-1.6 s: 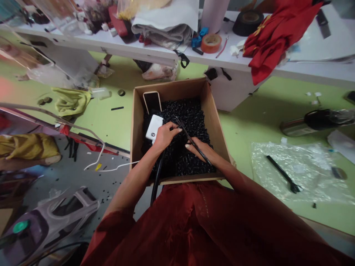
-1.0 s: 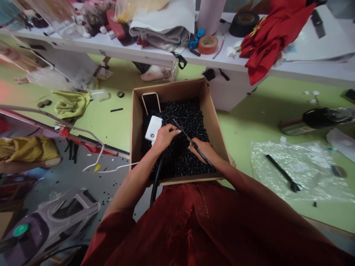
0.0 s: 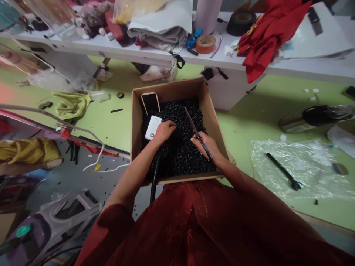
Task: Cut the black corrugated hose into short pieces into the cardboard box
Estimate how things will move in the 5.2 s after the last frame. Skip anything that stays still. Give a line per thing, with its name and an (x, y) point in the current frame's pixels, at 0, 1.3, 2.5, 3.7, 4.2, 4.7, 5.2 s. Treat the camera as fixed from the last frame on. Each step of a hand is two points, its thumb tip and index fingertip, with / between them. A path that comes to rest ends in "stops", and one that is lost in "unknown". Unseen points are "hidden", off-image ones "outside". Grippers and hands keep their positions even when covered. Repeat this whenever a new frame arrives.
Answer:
large dark scissors: (196, 133) (194, 134) (192, 129) (182, 138) (182, 137) (183, 140) (188, 134)
left hand: (174, 128)/(176, 126) (178, 125)/(174, 125) (174, 130)/(172, 130) (170, 127)/(168, 127) (171, 127)/(169, 128) (171, 128)/(168, 130) (175, 129)/(172, 128)
right hand: (193, 140)/(193, 140) (190, 142)/(192, 138) (183, 134)/(185, 130) (177, 146)/(179, 140) (178, 144)/(180, 142) (182, 145)/(183, 147) (183, 140)/(185, 141)

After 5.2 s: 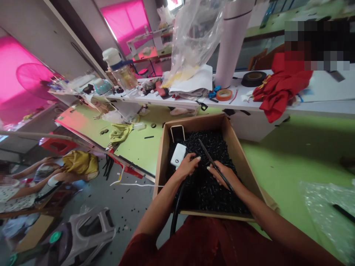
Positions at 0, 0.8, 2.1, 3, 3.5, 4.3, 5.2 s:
black corrugated hose: (180, 198) (197, 194) (185, 188) (182, 187) (180, 191) stops
left hand: (200, 157)/(197, 156) (203, 155)/(208, 159) (202, 156)/(201, 154) (201, 156)/(201, 153) (200, 160)/(201, 158) stops
right hand: (208, 169)/(210, 170) (202, 171)/(203, 163) (207, 169)/(209, 164) (208, 171)/(210, 170) (213, 175)/(213, 175) (210, 172)/(212, 170) (205, 174)/(209, 172)

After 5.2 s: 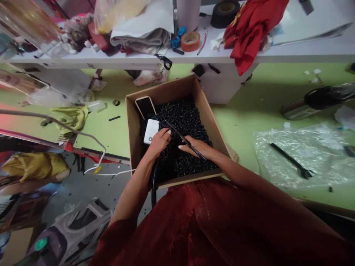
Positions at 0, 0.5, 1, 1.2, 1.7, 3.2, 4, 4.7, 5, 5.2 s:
left hand: (171, 131)/(173, 131) (172, 133)/(174, 135) (173, 133)/(172, 136) (169, 134)/(169, 133) (170, 131)/(170, 127) (176, 138)/(176, 139) (173, 137)/(173, 136) (171, 131)/(171, 129) (172, 132)/(173, 130) (173, 133)/(174, 133)
right hand: (179, 147)/(183, 143) (183, 146)/(186, 146) (185, 146)/(187, 146) (185, 140)/(188, 142) (180, 145)/(185, 143) (188, 150)/(188, 148) (187, 143)/(188, 142) (180, 146)/(183, 142) stops

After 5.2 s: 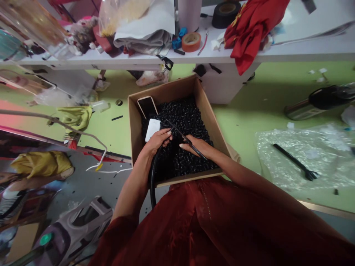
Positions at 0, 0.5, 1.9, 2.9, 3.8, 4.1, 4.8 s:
left hand: (173, 132)/(175, 132) (175, 134)/(175, 135) (171, 130)/(171, 130) (176, 135)/(177, 134) (177, 140)/(175, 141) (176, 138)/(174, 139) (170, 128)/(171, 126)
right hand: (180, 146)/(184, 142) (183, 144)/(187, 145) (182, 143)/(187, 140) (184, 144)/(188, 143) (189, 148)/(190, 146) (188, 143)/(191, 143) (183, 142)/(187, 139)

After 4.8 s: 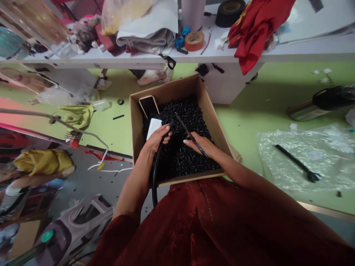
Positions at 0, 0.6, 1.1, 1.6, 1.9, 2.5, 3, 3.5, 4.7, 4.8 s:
large dark scissors: (190, 135) (188, 137) (190, 139) (190, 142) (191, 143) (190, 137) (189, 137) (189, 138) stops
left hand: (171, 128)/(173, 126) (175, 130)/(177, 129) (176, 132)/(177, 132) (178, 137)/(177, 138) (179, 139)/(178, 140) (173, 131)/(173, 129) (174, 132)/(176, 126) (176, 133)/(178, 130) (178, 138)/(176, 138) (176, 135)/(174, 137)
right hand: (184, 142)/(188, 139) (183, 145)/(186, 139) (187, 144)/(189, 143) (189, 147)/(192, 144) (190, 147)/(192, 144) (187, 141)/(191, 140) (184, 145)/(189, 138) (183, 146)/(188, 141) (189, 146)/(192, 143) (188, 144)/(192, 142)

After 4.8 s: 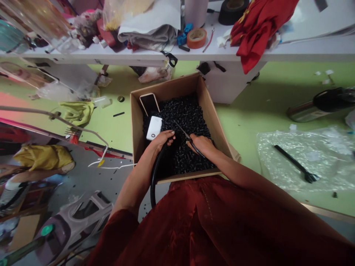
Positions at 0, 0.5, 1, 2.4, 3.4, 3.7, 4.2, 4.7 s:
black corrugated hose: (155, 166) (165, 173) (173, 181) (169, 182) (170, 185) (171, 185) (170, 181) (171, 181)
large dark scissors: (189, 138) (191, 139) (195, 143) stops
left hand: (176, 133)/(174, 135) (172, 135)/(170, 133) (175, 138)/(175, 136) (178, 143)/(178, 137) (180, 145)/(181, 144) (178, 144)/(178, 145) (174, 143)/(172, 134) (176, 144)/(174, 135)
right hand: (188, 143)/(191, 140) (189, 145)/(192, 142) (194, 148)/(195, 144) (189, 155)/(188, 143) (195, 151)/(193, 150) (193, 151)/(193, 148) (193, 149)/(195, 146) (191, 153)/(191, 142)

